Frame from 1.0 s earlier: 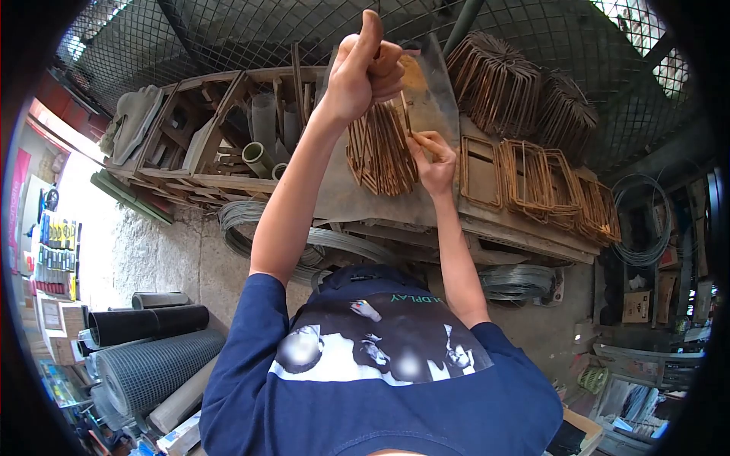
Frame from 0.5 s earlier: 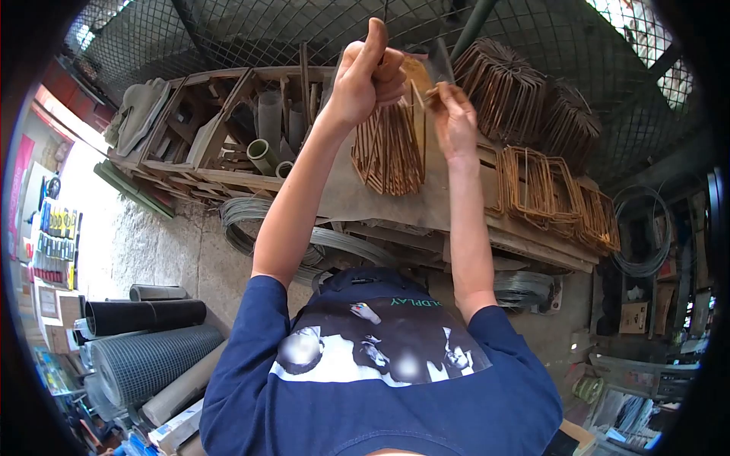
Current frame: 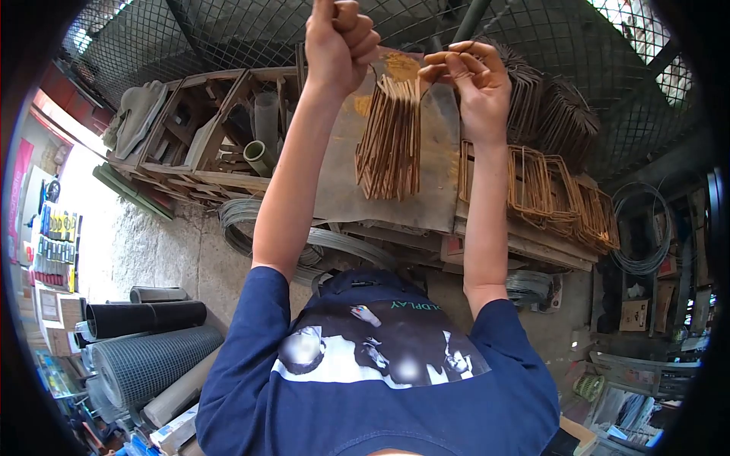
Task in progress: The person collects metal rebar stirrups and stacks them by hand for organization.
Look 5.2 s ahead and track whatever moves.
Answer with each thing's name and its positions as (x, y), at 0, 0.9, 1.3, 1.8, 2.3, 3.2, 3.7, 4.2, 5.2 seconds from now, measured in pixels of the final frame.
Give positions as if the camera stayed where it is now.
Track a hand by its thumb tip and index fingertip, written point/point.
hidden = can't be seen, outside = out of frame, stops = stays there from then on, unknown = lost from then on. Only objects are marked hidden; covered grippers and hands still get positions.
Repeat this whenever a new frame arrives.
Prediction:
bundle of rusty rebar stirrups: (390, 139) (393, 143) (390, 115) (395, 125) (378, 156) (399, 141) (383, 137) (374, 141) (379, 146)
thin tie wire: (420, 90) (423, 83) (409, 67) (417, 80) (414, 99) (418, 79) (408, 84) (405, 87) (411, 88)
left hand: outside/(331, 36) outside/(344, 26) outside/(333, 26) (335, 2)/(341, 47) outside/(337, 41) outside/(366, 32) outside/(390, 25) (386, 44)/(394, 41) (366, 31)/(372, 73)
right hand: (452, 57)/(448, 50) (442, 47)/(436, 46) (426, 41)/(425, 40) (428, 50)/(416, 51) (435, 30)/(416, 36) (424, 20)/(413, 35) (376, 48)/(376, 42) (379, 40)/(375, 41) (417, 17)/(410, 38)

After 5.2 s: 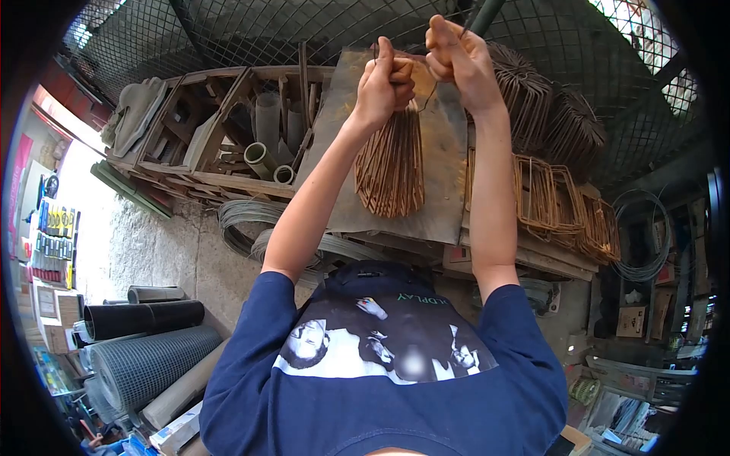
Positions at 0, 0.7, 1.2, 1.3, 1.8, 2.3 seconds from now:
thin tie wire: (428, 101) (429, 108) (428, 105) (429, 102) (432, 102) (445, 100)
left hand: (381, 36)/(386, 82) (379, 40)/(385, 86) (380, 39)/(399, 84) (378, 40)/(398, 85) (370, 38)/(392, 84) (385, 48)/(391, 100)
right hand: (439, 25)/(429, 47) (443, 72)/(430, 78) (429, 85)/(417, 83) (436, 85)/(423, 82) (452, 78)/(439, 77) (468, 118)/(465, 125)

